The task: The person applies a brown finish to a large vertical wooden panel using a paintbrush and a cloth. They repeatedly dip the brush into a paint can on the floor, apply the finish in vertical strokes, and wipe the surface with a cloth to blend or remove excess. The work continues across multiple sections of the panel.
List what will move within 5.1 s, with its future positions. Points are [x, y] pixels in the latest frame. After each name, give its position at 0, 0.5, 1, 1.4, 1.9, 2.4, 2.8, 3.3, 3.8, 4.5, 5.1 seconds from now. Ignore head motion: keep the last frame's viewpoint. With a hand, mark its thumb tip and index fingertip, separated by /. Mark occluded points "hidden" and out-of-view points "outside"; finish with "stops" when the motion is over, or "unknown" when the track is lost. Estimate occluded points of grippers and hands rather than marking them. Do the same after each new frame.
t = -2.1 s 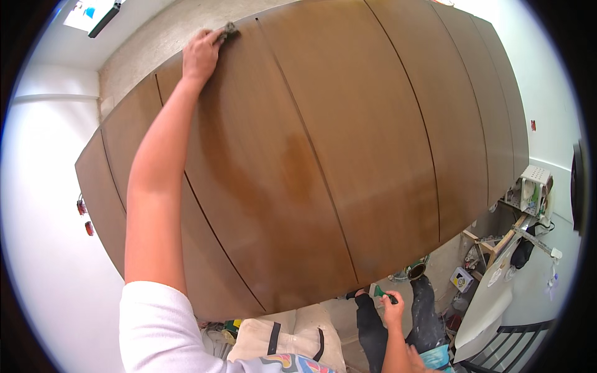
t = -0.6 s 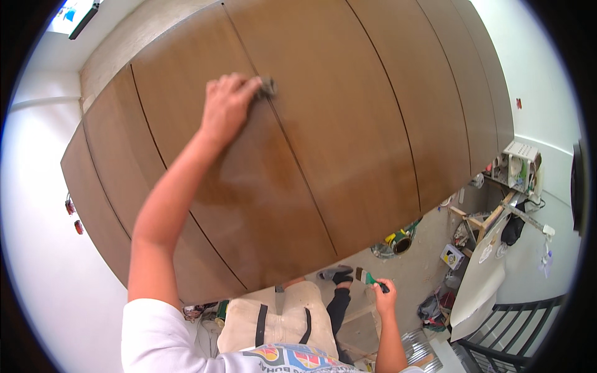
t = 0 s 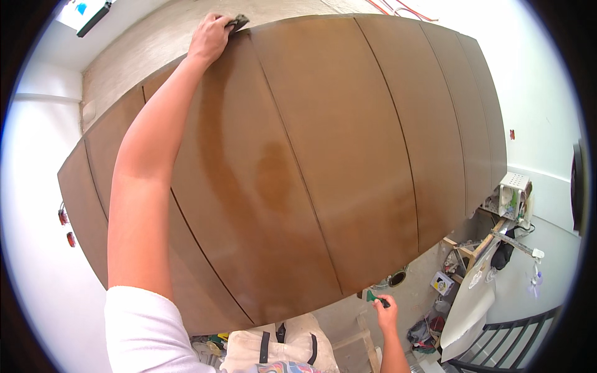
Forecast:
stained folded cloth: [238, 22] [315, 206] [331, 316] [268, 290] [217, 130] [309, 176] [342, 287] [279, 94] [254, 19] [360, 298] [322, 138]
green-handled paintbrush: [372, 297] [372, 310] [380, 272] [332, 162] [296, 95] [364, 322] [374, 329] [383, 311] [379, 295] [378, 316] [377, 317]
left hand: [231, 25]/[232, 19] [300, 213]/[312, 204] [326, 319]/[329, 315] [263, 292]/[267, 284] [210, 143]/[211, 127] [297, 185]/[306, 174] [329, 293]/[341, 285] [264, 100]/[274, 87] [246, 23]/[247, 16] [347, 303]/[358, 294] [302, 142]/[315, 128]
right hand: [377, 301]/[378, 299] [378, 315]/[379, 312] [400, 276]/[398, 270] [351, 151]/[348, 150] [307, 96]/[309, 89] [375, 329]/[375, 323] [380, 334]/[382, 330] [391, 314]/[391, 313] [385, 297]/[385, 295] [384, 318]/[384, 316] [382, 318]/[382, 317]

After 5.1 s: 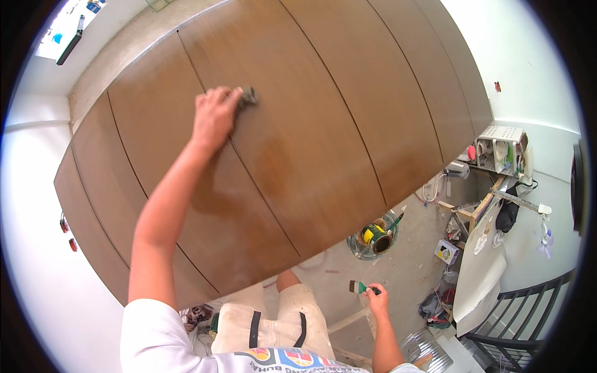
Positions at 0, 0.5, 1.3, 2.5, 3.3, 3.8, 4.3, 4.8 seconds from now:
stained folded cloth: [248, 98] [173, 15] [294, 257] hidden [264, 298] [186, 310] [197, 309] [222, 296]
green-handled paintbrush: [363, 288] [355, 271] [359, 288] [355, 261] [348, 295] hidden [272, 367] [347, 288]
left hand: [230, 105]/[239, 90] [164, 22]/[168, 15] [285, 268]/[293, 258] [143, 42]/[146, 36] [255, 303]/[260, 296] [180, 308]/[184, 304] [192, 303]/[200, 302] [221, 298]/[222, 287]
right hand: [368, 289]/[369, 288] [360, 273]/[362, 272] [365, 289]/[366, 287] [362, 262]/[363, 260] [352, 300]/[355, 294] unknown

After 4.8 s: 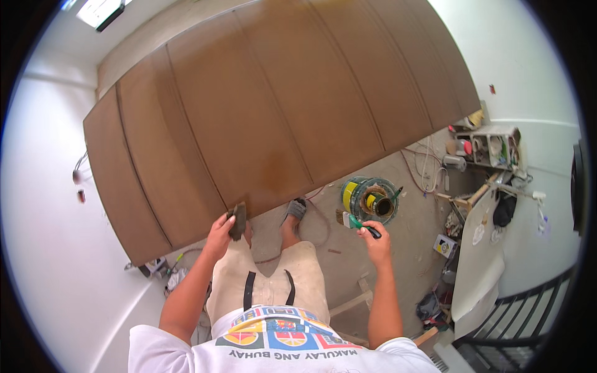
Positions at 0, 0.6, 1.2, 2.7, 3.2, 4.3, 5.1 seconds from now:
stained folded cloth: [238, 221] [210, 135] [171, 32] [201, 68] [196, 33] [248, 130] [209, 17]
green-handled paintbrush: [355, 222] [364, 232] [355, 221] [354, 226] [355, 211] [359, 234] [356, 212]
left hand: [238, 221]/[239, 212] [200, 144]/[203, 133] [167, 36]/[167, 31] [192, 75]/[196, 65] [192, 37]/[194, 31] [234, 137]/[243, 127] [204, 19]/[204, 14]
right hand: [363, 230]/[364, 227] [371, 233]/[371, 232] [362, 223]/[362, 222] [360, 228]/[360, 226] [360, 215]/[361, 213] [364, 236]/[364, 234] [361, 215]/[362, 213]

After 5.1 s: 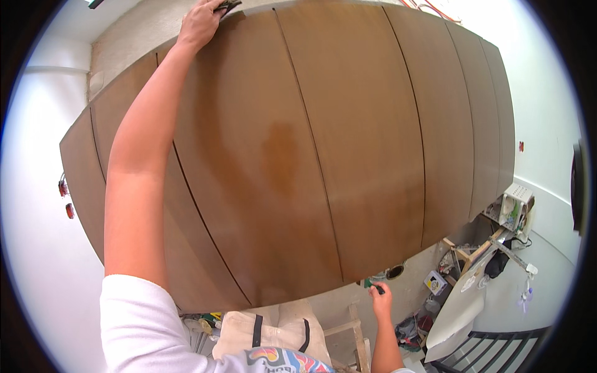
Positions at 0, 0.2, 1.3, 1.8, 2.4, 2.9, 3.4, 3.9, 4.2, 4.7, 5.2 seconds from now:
stained folded cloth: [229, 7] [250, 61] [293, 125] outside [327, 233] [310, 310] [252, 309] [269, 309] [262, 308] [268, 309] [261, 315]
green-handled paintbrush: [369, 283] [366, 284] [372, 294] [373, 282] [366, 289] [400, 296] [395, 273] [401, 283] [402, 282] [398, 277] [397, 294]
left hand: [220, 9]/outside [240, 67]/[245, 54] [274, 132]/[287, 121] outside [307, 245]/[326, 235] [303, 316]/[308, 309] [252, 311]/[251, 305] [267, 312]/[266, 305] [260, 312]/[259, 305] [266, 313]/[266, 306] [260, 318]/[259, 311]
right hand: [374, 288]/[375, 286] [371, 288]/[372, 285] [376, 299]/[377, 298] [374, 286]/[375, 284] [368, 294]/[369, 291] [401, 301]/[402, 298] [394, 276]/[396, 275] [403, 283]/[403, 284] [403, 283]/[404, 284] [403, 283]/[402, 280] [405, 303]/[405, 300]

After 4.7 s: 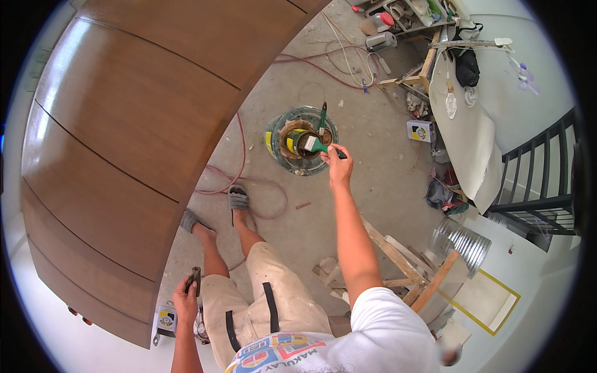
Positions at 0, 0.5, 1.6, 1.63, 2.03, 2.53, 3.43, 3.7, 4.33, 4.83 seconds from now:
stained folded cloth: [195, 280] [190, 289] [147, 326] [145, 326] [142, 327] [158, 325] [133, 329] [128, 327] [133, 326] [149, 331]
green-handled paintbrush: [318, 145] [341, 165] [34, 234] [31, 232] [71, 266] [135, 318] [21, 200] [25, 221] [46, 241] [101, 290]
left hand: [193, 284]/[192, 278] [188, 292]/[188, 287] [145, 328]/[143, 322] [144, 328]/[142, 322] [140, 329]/[138, 323] [157, 328]/[155, 322] [133, 332]/[130, 325] [127, 329]/[125, 322] [132, 328]/[129, 322] [147, 335]/[145, 328]
right hand: [330, 146]/[330, 145] [359, 168]/[358, 164] [29, 231]/[30, 226] [27, 229]/[27, 225] [82, 271]/[77, 273] [143, 322]/[138, 318] [17, 198]/[18, 193] [19, 215]/[20, 211] [43, 239]/[46, 237] [100, 287]/[102, 283]

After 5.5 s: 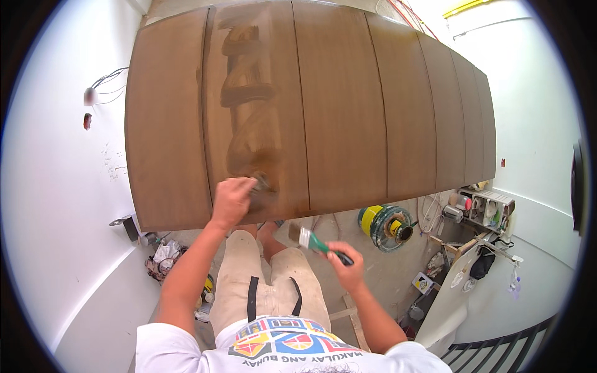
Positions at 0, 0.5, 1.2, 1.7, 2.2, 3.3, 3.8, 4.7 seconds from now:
stained folded cloth: [258, 183] [254, 49] [247, 182] [222, 143] [223, 154] [227, 67] [244, 244] [236, 12]
green-handled paintbrush: [317, 244] [362, 259] [345, 257] [350, 251] [346, 256] [340, 244] [336, 266] [335, 252]
left hand: [248, 194]/[252, 181] [244, 51]/[252, 44] [231, 181]/[243, 171] [209, 147]/[220, 137] [212, 161]/[220, 148] [214, 73]/[223, 61] [231, 244]/[240, 236] [229, 15]/[234, 7]
right hand: [329, 253]/[329, 248] [369, 264]/[369, 263] [352, 259]/[353, 258] [358, 253]/[358, 252] [353, 257]/[354, 256] [346, 246]/[347, 245] [342, 268]/[342, 266] [341, 255]/[341, 254]

